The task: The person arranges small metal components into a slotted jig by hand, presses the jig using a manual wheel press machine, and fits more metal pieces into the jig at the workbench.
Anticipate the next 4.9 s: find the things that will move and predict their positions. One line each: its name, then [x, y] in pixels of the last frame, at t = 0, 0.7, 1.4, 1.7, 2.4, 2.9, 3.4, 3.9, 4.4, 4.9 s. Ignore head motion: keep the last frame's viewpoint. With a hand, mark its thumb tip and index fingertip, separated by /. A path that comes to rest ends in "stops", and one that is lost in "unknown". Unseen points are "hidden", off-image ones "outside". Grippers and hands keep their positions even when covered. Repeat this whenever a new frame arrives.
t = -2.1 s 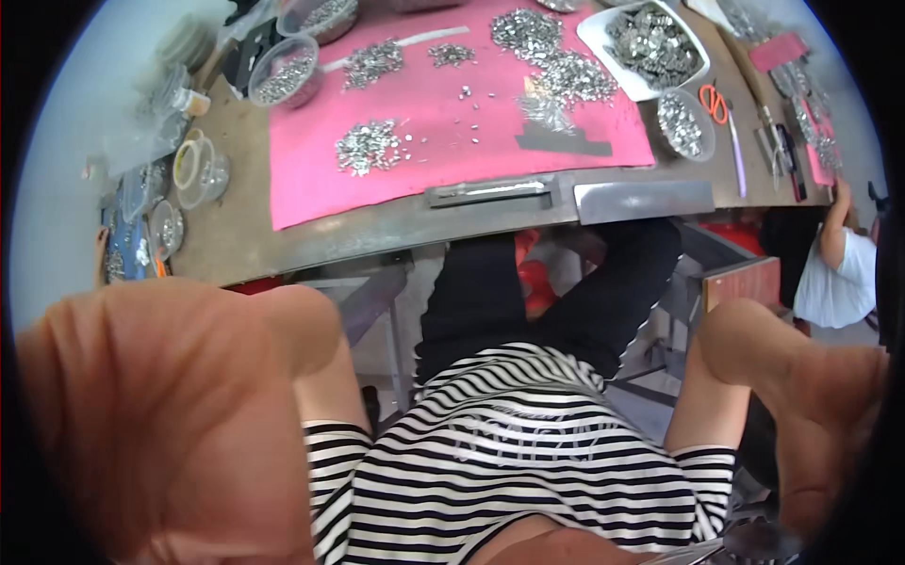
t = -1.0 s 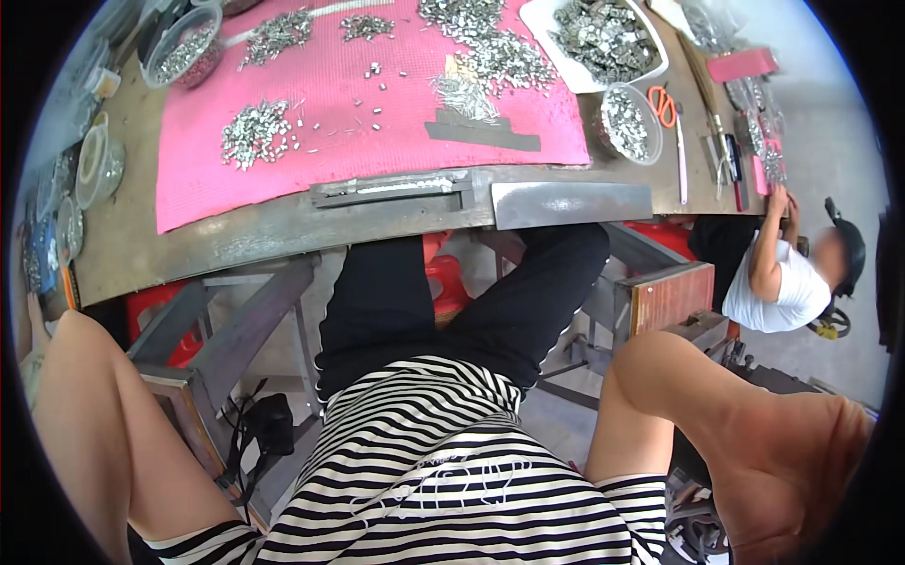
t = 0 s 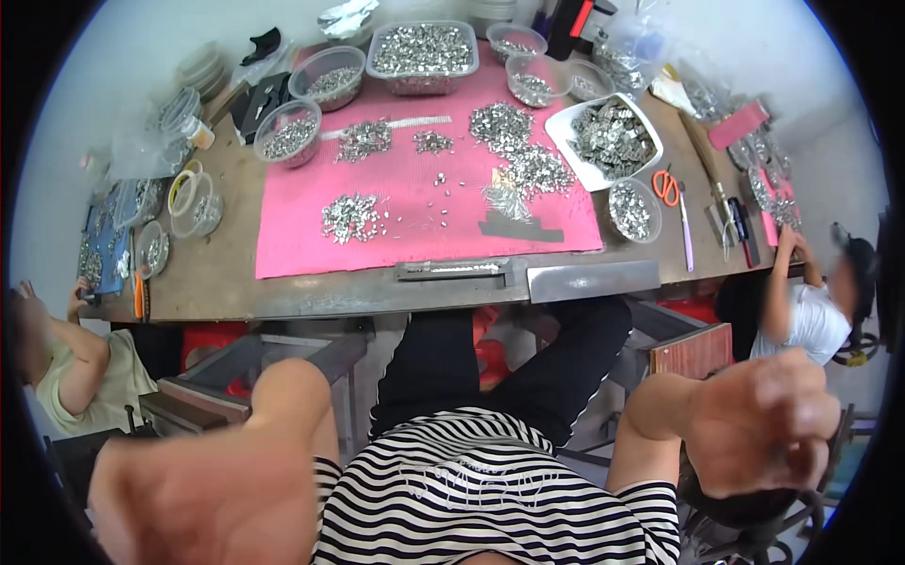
slotted steel jig: [452, 270] [469, 267] [460, 272] [460, 272] [460, 272] [460, 272] [469, 271] [472, 271] [466, 268] [465, 269]
right hand: [765, 485]/[793, 446] [501, 261]/[500, 251] [515, 218]/[517, 214] [521, 224]/[525, 219] [505, 216]/[507, 208] [506, 219]/[510, 213] [499, 260]/[498, 255] [496, 263]/[497, 258] [515, 221]/[513, 216] [504, 210]/[508, 210]

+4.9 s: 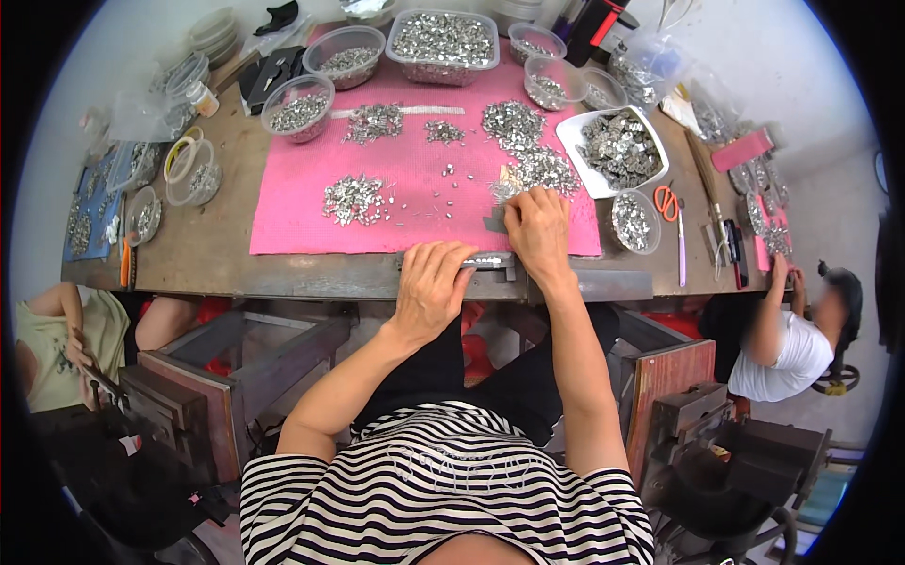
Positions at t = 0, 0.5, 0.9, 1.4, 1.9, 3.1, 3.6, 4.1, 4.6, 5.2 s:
slotted steel jig: [465, 263] [465, 263] [465, 264] [465, 262] [465, 264] [446, 262] stops
left hand: [467, 270]/[472, 247] [467, 271]/[471, 248] [467, 270]/[471, 245] [468, 272]/[471, 245] [469, 273]/[472, 246] [379, 143]/[372, 119] [375, 130]/[377, 122] [431, 210]/[433, 204] [404, 218]/[407, 209] [421, 227]/[419, 222]
right hand: [507, 208]/[511, 208] [508, 216]/[513, 214] [511, 224]/[516, 218] [495, 256]/[495, 251] [494, 255]/[493, 251] [442, 174]/[439, 162] [398, 136]/[398, 130] [467, 221]/[469, 214] [478, 223]/[478, 214] [480, 225]/[481, 218]

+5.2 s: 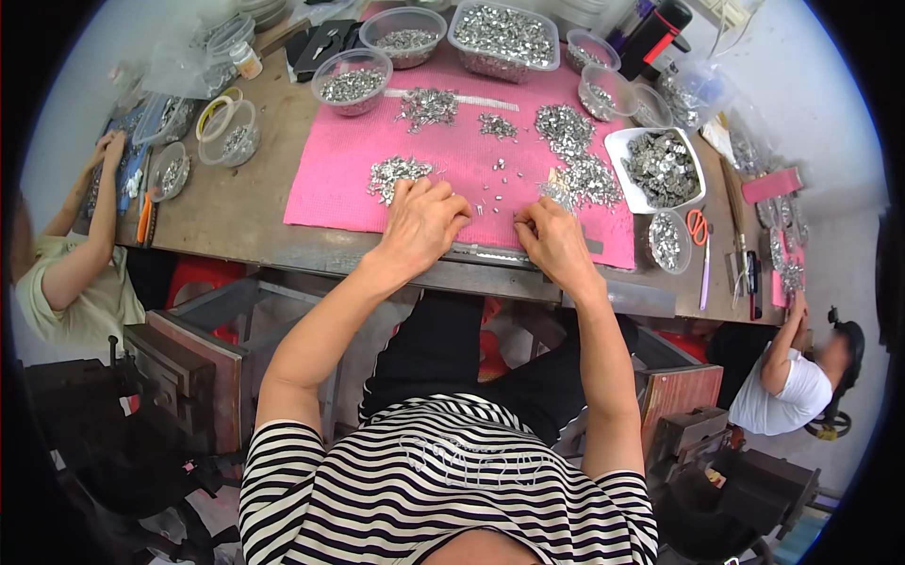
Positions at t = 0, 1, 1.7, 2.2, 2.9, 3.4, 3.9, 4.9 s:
left hand: [465, 218]/[463, 213] [475, 254]/[475, 246] [464, 209]/[466, 204] [463, 210]/[461, 205] [485, 244]/[483, 239] [489, 255]/[488, 250] [466, 218]/[468, 210] [420, 121]/[417, 107]
right hand: [521, 223]/[523, 217] [494, 254]/[496, 250] [495, 253]/[496, 250] [495, 253]/[496, 251] [519, 211]/[518, 204] [516, 250]/[523, 243] [506, 253]/[510, 251] [478, 210]/[481, 208]

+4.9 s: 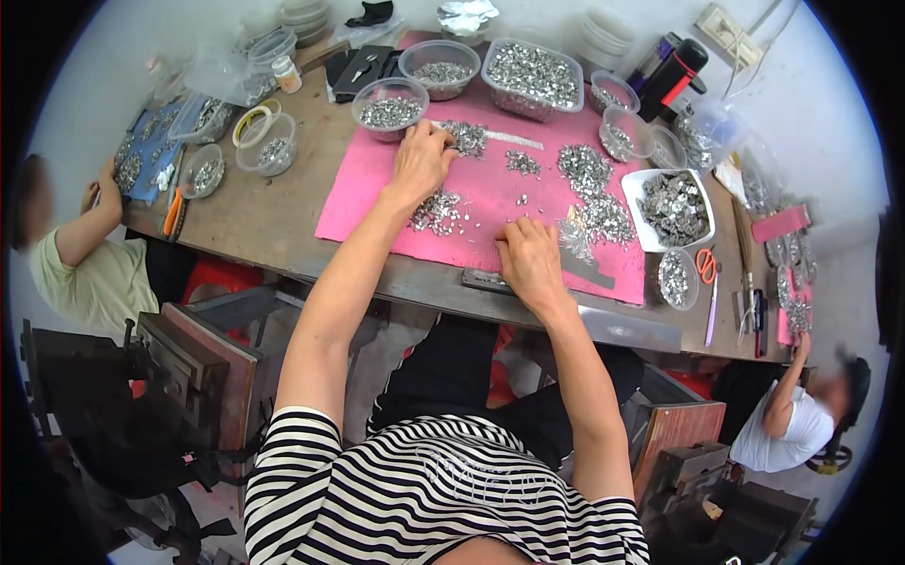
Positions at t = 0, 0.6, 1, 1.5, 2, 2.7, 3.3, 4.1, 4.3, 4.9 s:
slotted steel jig: [502, 282] [507, 284] [504, 284] [503, 284] [503, 284] [516, 287] [513, 285] [688, 439] [689, 469] [688, 474]
left hand: [451, 152]/[449, 139] [498, 218]/[498, 213] [505, 230]/[507, 224] [481, 243]/[483, 239] [483, 243]/[483, 239] [520, 287]/[520, 280] [494, 292]/[496, 256] [680, 406]/[700, 394] [699, 435]/[713, 432] [687, 479]/[704, 459]
right hand: [501, 241]/[503, 240] [531, 280]/[533, 274] [528, 286]/[530, 281] [517, 243]/[518, 237] [536, 247]/[543, 246] [534, 286]/[538, 284] [551, 300]/[561, 278] [663, 479]/[687, 477] [660, 494]/[673, 504] outside

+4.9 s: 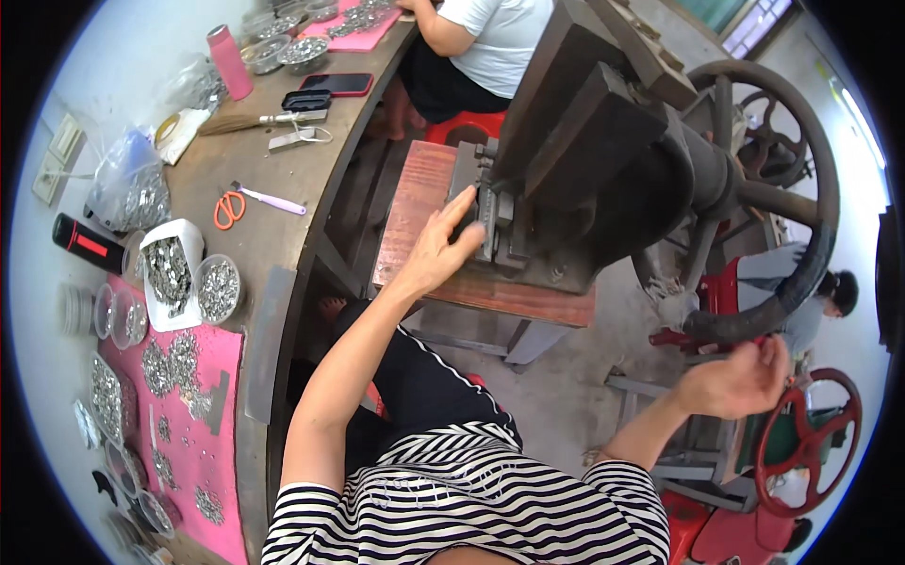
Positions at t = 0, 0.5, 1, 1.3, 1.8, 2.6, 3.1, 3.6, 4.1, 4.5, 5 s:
slotted steel jig: [485, 222] [496, 221] [499, 213] [500, 209] [489, 214] [501, 220] [320, 326] [257, 430] stops
large dark press handwheel: [740, 201] [741, 205] [740, 202] [741, 206] [731, 199] [736, 199] [697, 249] stops
left hand: [486, 231]/[474, 190] [505, 272]/[486, 202] unknown
right hand: [740, 344]/[763, 351] [786, 264]/[790, 265] [820, 219]/[813, 226] [784, 264]/[791, 267] [773, 265]/[792, 261] [850, 165]/[859, 153] [353, 307]/[321, 291] [266, 415]/[238, 408] [264, 412]/[232, 399] [259, 413]/[234, 400] [242, 408]/[232, 411]

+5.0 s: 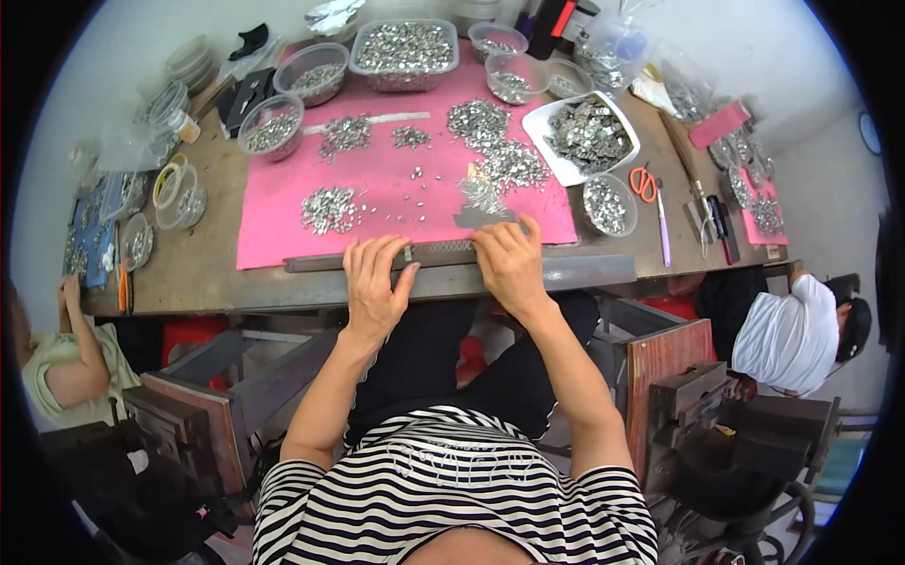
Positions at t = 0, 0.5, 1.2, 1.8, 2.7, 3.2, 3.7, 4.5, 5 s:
left hand: [413, 266]/[405, 240] [420, 267]/[409, 236] [508, 222]/[511, 208] [509, 201]/[509, 192] [442, 223]/[440, 219] [456, 251]/[455, 245] [442, 250]/[443, 240] [421, 251]/[419, 244] [354, 228]/[350, 224]
right hand: [482, 242]/[478, 232] [563, 162]/[561, 149] [541, 228]/[535, 211] [522, 203]/[526, 200] [471, 253]/[472, 247] [528, 210]/[532, 205] [525, 211]/[527, 208] [465, 257]/[463, 246] [453, 239]/[445, 227]

